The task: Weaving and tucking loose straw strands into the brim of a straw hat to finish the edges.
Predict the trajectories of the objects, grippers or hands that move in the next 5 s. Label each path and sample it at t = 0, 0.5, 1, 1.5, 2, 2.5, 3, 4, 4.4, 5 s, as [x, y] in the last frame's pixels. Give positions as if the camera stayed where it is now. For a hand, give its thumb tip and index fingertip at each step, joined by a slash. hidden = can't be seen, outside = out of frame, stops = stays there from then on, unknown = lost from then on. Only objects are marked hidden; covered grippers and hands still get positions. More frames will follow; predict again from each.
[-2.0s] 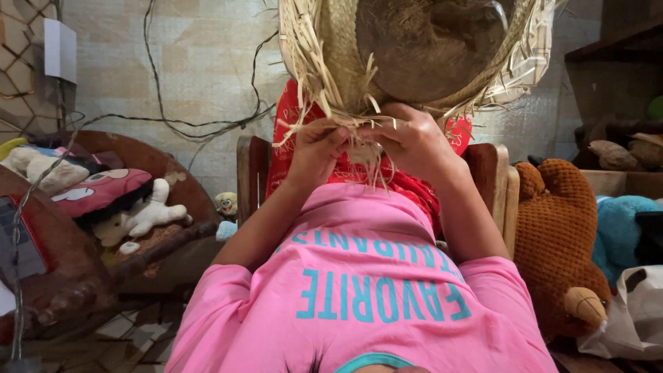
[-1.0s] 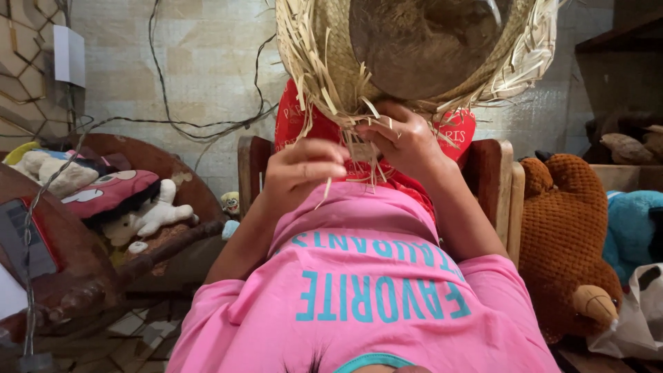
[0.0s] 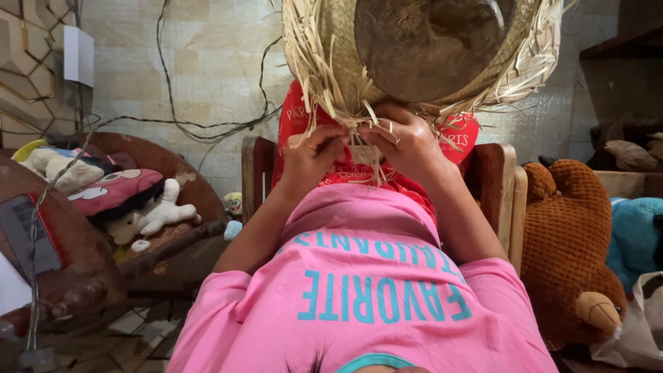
left hand: [342, 138]/[345, 132] [346, 137]/[348, 134] [351, 133]/[348, 129] [306, 116]/[307, 112] [333, 117]/[331, 121] [350, 124]/[337, 120] [353, 137]/[335, 125] [350, 137]/[338, 125] [346, 142]/[333, 124] [349, 168]/[356, 168]
right hand: [365, 133]/[363, 129] [365, 134]/[364, 132] [364, 135]/[361, 129] [369, 137]/[357, 132] [448, 130]/[429, 123] [454, 177]/[436, 168] [371, 137]/[356, 133] [367, 135]/[353, 136] [355, 137]/[350, 132] [358, 137]/[353, 134]

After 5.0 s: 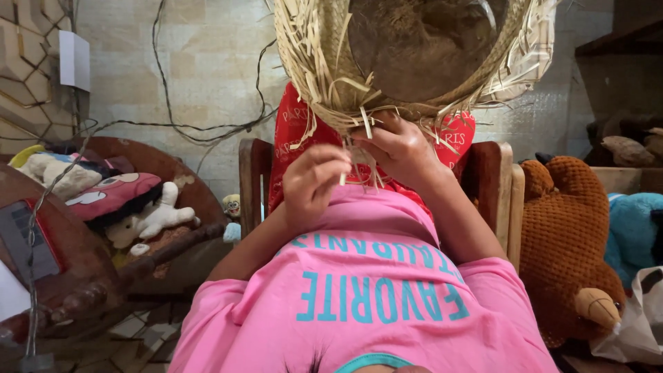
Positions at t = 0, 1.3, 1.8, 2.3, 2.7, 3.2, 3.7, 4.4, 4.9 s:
left hand: [348, 169]/[354, 169] [341, 142]/[338, 138] [319, 118]/[319, 118] [350, 136]/[344, 129] [344, 123]/[338, 128] [370, 134]/[354, 121] [367, 137]/[351, 128] [341, 129]/[344, 145] [346, 132]/[344, 148]
right hand: [356, 138]/[351, 135] [358, 140]/[355, 136] [361, 141]/[355, 137] [364, 140]/[353, 132] [430, 135]/[410, 127] [404, 187]/[391, 192] [384, 142]/[375, 140] [381, 149]/[378, 147] [372, 138]/[370, 137]

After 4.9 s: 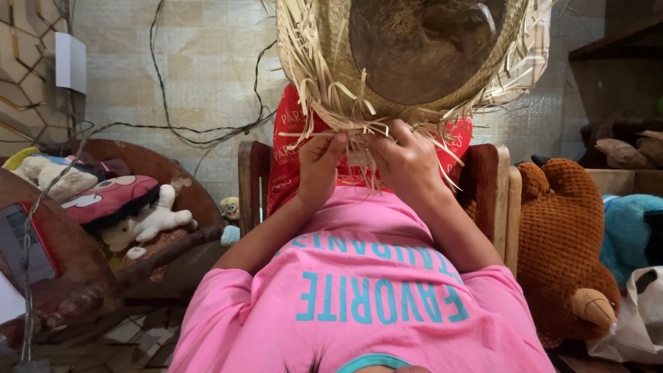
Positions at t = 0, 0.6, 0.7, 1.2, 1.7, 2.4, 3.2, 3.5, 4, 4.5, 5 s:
left hand: [344, 134]/[343, 150] [352, 135]/[351, 147] [353, 136]/[354, 146] [357, 135]/[352, 142] [347, 141]/[351, 135] [348, 158]/[345, 149] [348, 144]/[343, 137] [349, 145]/[344, 137] [329, 126]/[324, 122] [344, 132]/[333, 132] [355, 135]/[342, 132]
right hand: [370, 140]/[369, 140] [368, 137]/[372, 148] [363, 138]/[362, 146] [382, 138]/[374, 139] [368, 137]/[368, 137] [367, 140]/[366, 138] [364, 140]/[365, 137] [363, 139]/[365, 137] [365, 143]/[370, 137] [422, 125]/[408, 121] [384, 154]/[376, 154]

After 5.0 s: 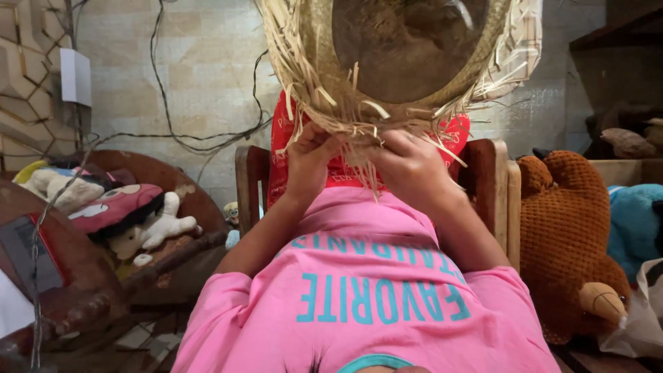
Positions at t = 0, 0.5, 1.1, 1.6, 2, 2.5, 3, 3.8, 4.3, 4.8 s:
left hand: [346, 135]/[333, 132] [335, 139]/[330, 136] [342, 141]/[331, 136] [344, 149]/[337, 143] [334, 153]/[338, 155] [338, 169]/[337, 162] [344, 146]/[340, 145] [337, 141]/[332, 140] [341, 138]/[336, 134] [342, 139]/[335, 135]
right hand: [373, 153]/[365, 154] [360, 144]/[354, 146] [362, 141]/[355, 139] [354, 142]/[361, 142] [354, 145]/[353, 139] [353, 144]/[354, 140] [354, 144]/[355, 137] [354, 144]/[353, 134] stops

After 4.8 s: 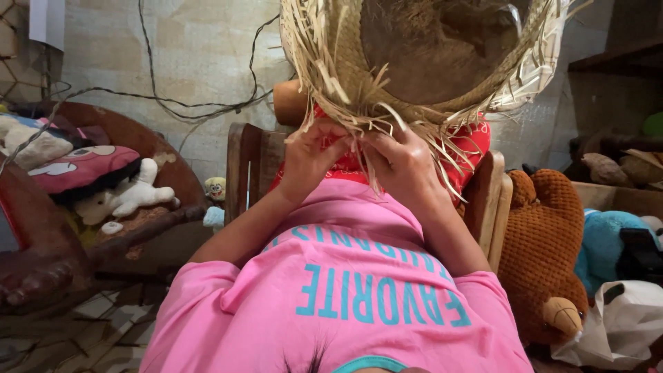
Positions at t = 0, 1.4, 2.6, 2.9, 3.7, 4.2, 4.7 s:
left hand: [349, 140]/[343, 134] [356, 138]/[345, 130] [371, 149]/[353, 125] [368, 143]/[349, 128] [353, 140]/[350, 138] [355, 141]/[352, 135] [345, 140]/[337, 129]
right hand: [362, 145]/[359, 138] [432, 156]/[410, 143] [387, 159]/[382, 145] [364, 173]/[360, 167] [373, 142]/[372, 150] [377, 142]/[369, 146] [373, 143]/[376, 143]

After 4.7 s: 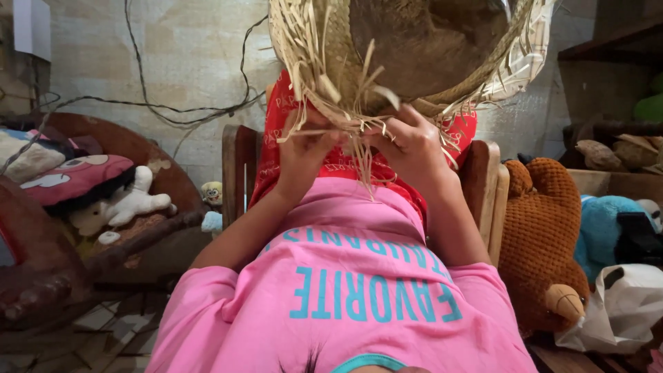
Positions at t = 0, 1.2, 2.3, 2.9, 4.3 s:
left hand: [341, 132]/[332, 122] [347, 134]/[346, 131] [353, 130]/[338, 118] [342, 122]/[335, 122] [351, 135]/[332, 121]
right hand: [369, 134]/[372, 133] [364, 133]/[370, 130] [363, 137]/[366, 133] [395, 133]/[393, 135] [370, 134]/[361, 135]

